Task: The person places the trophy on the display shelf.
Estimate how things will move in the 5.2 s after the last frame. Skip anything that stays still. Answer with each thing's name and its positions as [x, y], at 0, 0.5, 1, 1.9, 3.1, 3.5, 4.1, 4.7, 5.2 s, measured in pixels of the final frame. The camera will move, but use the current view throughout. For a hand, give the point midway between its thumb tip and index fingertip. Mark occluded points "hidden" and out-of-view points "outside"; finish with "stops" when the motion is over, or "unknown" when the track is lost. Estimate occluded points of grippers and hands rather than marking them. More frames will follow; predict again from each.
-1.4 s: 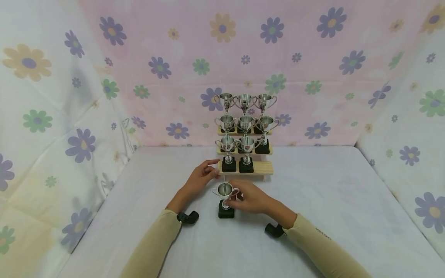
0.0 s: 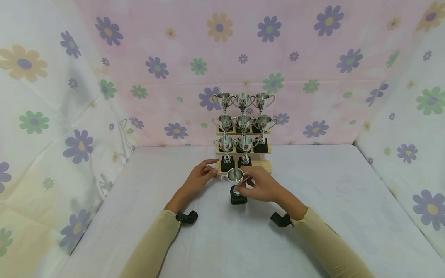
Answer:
small silver trophy with black base: [237, 188] [243, 181] [247, 176] [258, 166] [263, 157] stops
right hand: [230, 185] [237, 179] [241, 173] [252, 164] [259, 159] [260, 157] stops

